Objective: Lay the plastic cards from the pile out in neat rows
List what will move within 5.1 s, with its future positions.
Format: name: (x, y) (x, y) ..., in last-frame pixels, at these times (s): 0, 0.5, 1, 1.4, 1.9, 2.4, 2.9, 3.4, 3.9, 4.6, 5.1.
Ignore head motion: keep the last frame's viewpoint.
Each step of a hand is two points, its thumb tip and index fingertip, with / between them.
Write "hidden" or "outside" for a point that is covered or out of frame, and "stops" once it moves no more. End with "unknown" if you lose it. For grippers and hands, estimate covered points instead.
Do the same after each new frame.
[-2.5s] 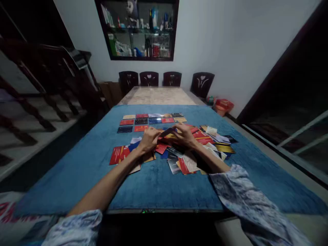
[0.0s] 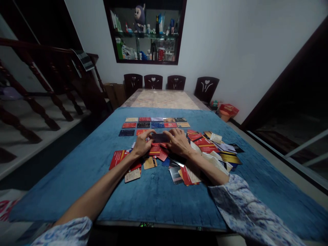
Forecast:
pale lavender card: (160, 138) (162, 136) (161, 131) (158, 124) (158, 117) (157, 115) (157, 117) stops
left hand: (152, 140)/(156, 134) (154, 141)/(158, 133) (155, 139)/(159, 130) (153, 133)/(156, 125) (152, 124)/(154, 120) (153, 122)/(154, 119) (152, 122)/(153, 122) (151, 122)/(153, 122) (151, 122)/(153, 122) (152, 120)/(155, 119) (155, 125)/(158, 122)
right hand: (164, 142)/(162, 132) (166, 141)/(166, 130) (167, 139)/(166, 129) (166, 132)/(164, 124) (164, 123)/(163, 118) (163, 121)/(162, 118) (163, 121)/(162, 119) (163, 121)/(162, 120) (164, 121)/(161, 120) (164, 121)/(161, 117) (167, 121)/(164, 122)

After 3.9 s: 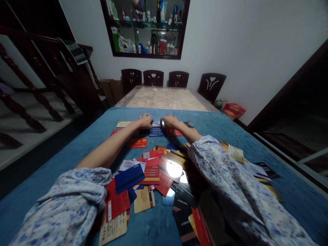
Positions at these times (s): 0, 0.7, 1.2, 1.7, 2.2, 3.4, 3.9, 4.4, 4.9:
left hand: (149, 128)/(151, 127) (150, 125)/(154, 123) (153, 133)/(158, 128) (157, 145)/(163, 139) (160, 162)/(167, 155) (167, 173)/(169, 165) (162, 166)/(170, 164) (160, 162)/(167, 160) (159, 161)/(169, 153)
right hand: (164, 126)/(161, 124) (165, 126)/(162, 121) (169, 128)/(165, 128) (171, 137)/(170, 138) (175, 162)/(174, 157) (177, 179)/(176, 170) (179, 174)/(177, 169) (183, 163)/(176, 156) (183, 161)/(178, 153)

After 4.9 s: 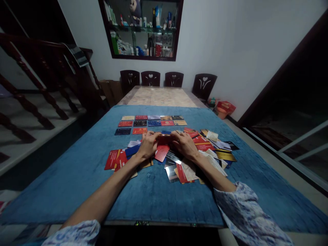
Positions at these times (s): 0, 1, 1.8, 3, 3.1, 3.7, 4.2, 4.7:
red card with gold back: (165, 138) (164, 140) (163, 140) (147, 125) (146, 124) (140, 118) stops
left hand: (156, 141)/(163, 136) (156, 141)/(163, 134) (157, 145)/(161, 134) (141, 130)/(145, 123) (140, 128)/(144, 123) (136, 122)/(139, 119) stops
right hand: (173, 141)/(169, 136) (171, 144)/(168, 133) (168, 146)/(168, 135) (154, 130)/(153, 124) (153, 129)/(152, 123) (147, 122)/(147, 119) (145, 120)/(145, 117) (145, 120)/(145, 118)

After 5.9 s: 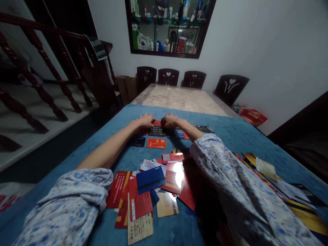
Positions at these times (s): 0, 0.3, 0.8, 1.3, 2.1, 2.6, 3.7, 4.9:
blue card with magnetic stripe: (151, 180) (151, 180) (151, 180) (151, 180) (151, 180) (147, 181) (150, 172) (153, 160)
left hand: (152, 127)/(154, 126) (151, 126)/(155, 125) (153, 124)/(155, 124) (148, 136)/(152, 135) (144, 164)/(148, 162) (145, 193)/(147, 180) (138, 171)/(144, 170) (143, 165)/(150, 152)
right hand: (164, 127)/(162, 126) (164, 126)/(162, 124) (164, 125)/(161, 122) (164, 137)/(160, 137) (161, 174)/(154, 164) (160, 186)/(154, 171) (159, 166)/(160, 167) (164, 164)/(155, 150)

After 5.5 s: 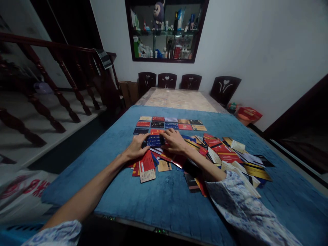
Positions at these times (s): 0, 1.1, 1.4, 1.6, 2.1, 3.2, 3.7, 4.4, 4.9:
blue card with magnetic stripe: (154, 141) (163, 136) (168, 130) (170, 127) (172, 123) (171, 124) (171, 123) (170, 123) (170, 126)
left hand: (148, 146)/(152, 135) (156, 141)/(160, 133) (162, 136)/(165, 128) (164, 132)/(167, 126) (166, 128)/(168, 123) (166, 128)/(168, 126) (166, 128)/(166, 128) (162, 129)/(166, 129) (153, 137)/(157, 136)
right hand: (162, 147)/(159, 135) (169, 142)/(168, 133) (174, 136)/(173, 128) (176, 133)/(175, 126) (178, 129)/(176, 124) (177, 129)/(176, 126) (177, 129)/(176, 127) (175, 128)/(172, 124) (169, 134)/(165, 131)

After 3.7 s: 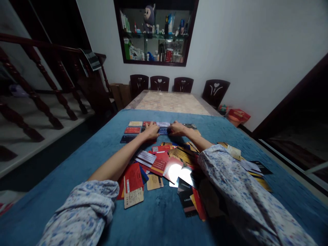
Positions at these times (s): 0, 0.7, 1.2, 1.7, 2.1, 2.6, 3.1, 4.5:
pale lavender card with magnetic stripe: (146, 159) (146, 159) (146, 159) (146, 159) (142, 158) (141, 159) (140, 157) (139, 149)
left hand: (158, 135)/(158, 134) (153, 136)/(158, 136) (143, 146)/(148, 144) (137, 155)/(145, 149) (135, 159)/(145, 154) (133, 160)/(141, 156) (131, 157)/(137, 155) (133, 152)/(138, 144)
right hand: (170, 135)/(169, 133) (167, 134)/(165, 130) (160, 142)/(156, 139) (151, 157)/(150, 152) (147, 170)/(148, 160) (149, 165)/(147, 158) (148, 154)/(150, 157) (151, 152)/(145, 144)

